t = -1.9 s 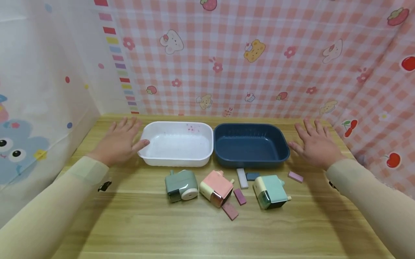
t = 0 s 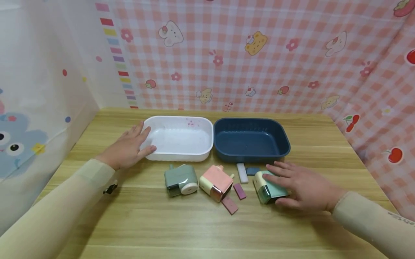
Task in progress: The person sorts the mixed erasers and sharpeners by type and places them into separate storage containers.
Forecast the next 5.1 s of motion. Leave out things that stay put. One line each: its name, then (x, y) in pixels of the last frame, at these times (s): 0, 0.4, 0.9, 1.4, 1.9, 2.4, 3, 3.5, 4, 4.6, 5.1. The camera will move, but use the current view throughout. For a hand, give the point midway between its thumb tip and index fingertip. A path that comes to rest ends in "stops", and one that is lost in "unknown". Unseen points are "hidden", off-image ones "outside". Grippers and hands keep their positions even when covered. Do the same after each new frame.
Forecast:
mint and cream pencil sharpener: (270, 187) (270, 186) (270, 187) (271, 186) (269, 179) (264, 169) (242, 150) (218, 136) (193, 133) (178, 133) (172, 139)
right hand: (264, 186) (263, 185) (263, 185) (264, 185) (262, 181) (258, 174) (236, 155) (212, 142) (189, 139) (173, 137) (168, 143)

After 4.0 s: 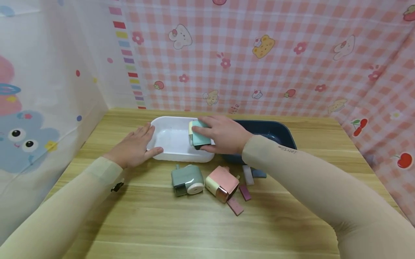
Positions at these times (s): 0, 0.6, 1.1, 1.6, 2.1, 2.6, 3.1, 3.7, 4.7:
mint and cream pencil sharpener: (200, 134) (185, 133) (179, 140) (178, 140) (169, 141) (160, 140) stops
right hand: (196, 139) (180, 137) (175, 143) (176, 141) (168, 142) (161, 143) (164, 140) (185, 140) (201, 155)

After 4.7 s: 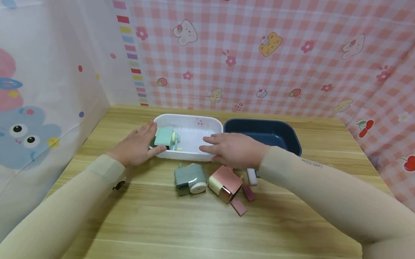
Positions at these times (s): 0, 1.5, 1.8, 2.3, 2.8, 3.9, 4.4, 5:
gray-green pencil sharpener: (190, 179) (188, 179) (186, 179) (185, 180) (185, 180) (182, 181) stops
right hand: (205, 154) (189, 182) (188, 185) (183, 187) (182, 185) (179, 186) (178, 183) (177, 182)

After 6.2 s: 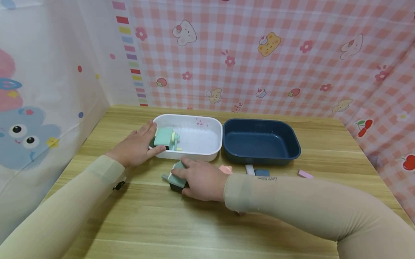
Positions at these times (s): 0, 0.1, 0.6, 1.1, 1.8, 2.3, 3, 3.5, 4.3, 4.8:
gray-green pencil sharpener: (181, 176) (181, 176) (181, 176) (183, 177) (183, 159) (191, 137) (189, 136) (185, 139) stops
right hand: (177, 179) (177, 179) (176, 179) (179, 178) (180, 162) (188, 140) (187, 138) (183, 142) stops

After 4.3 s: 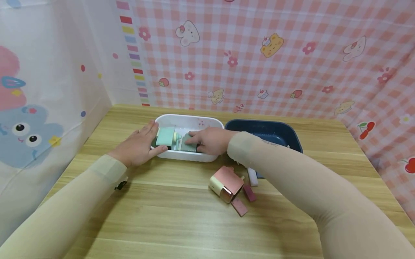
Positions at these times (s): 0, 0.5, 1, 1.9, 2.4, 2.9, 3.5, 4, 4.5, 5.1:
right hand: (189, 145) (187, 144) (186, 145) (186, 145) (186, 145) (193, 136) (214, 152) (224, 176) (227, 185) (222, 185)

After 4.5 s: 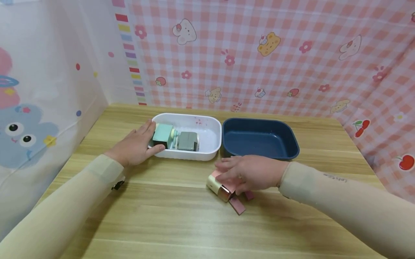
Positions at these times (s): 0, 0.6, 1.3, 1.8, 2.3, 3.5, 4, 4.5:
pink and cream pencil sharpener: (224, 183) (221, 182) (217, 182) (216, 181) (217, 182) (215, 150) (210, 135) (207, 134)
right hand: (225, 184) (219, 184) (213, 183) (212, 182) (212, 182) (210, 156) (205, 141) (202, 142)

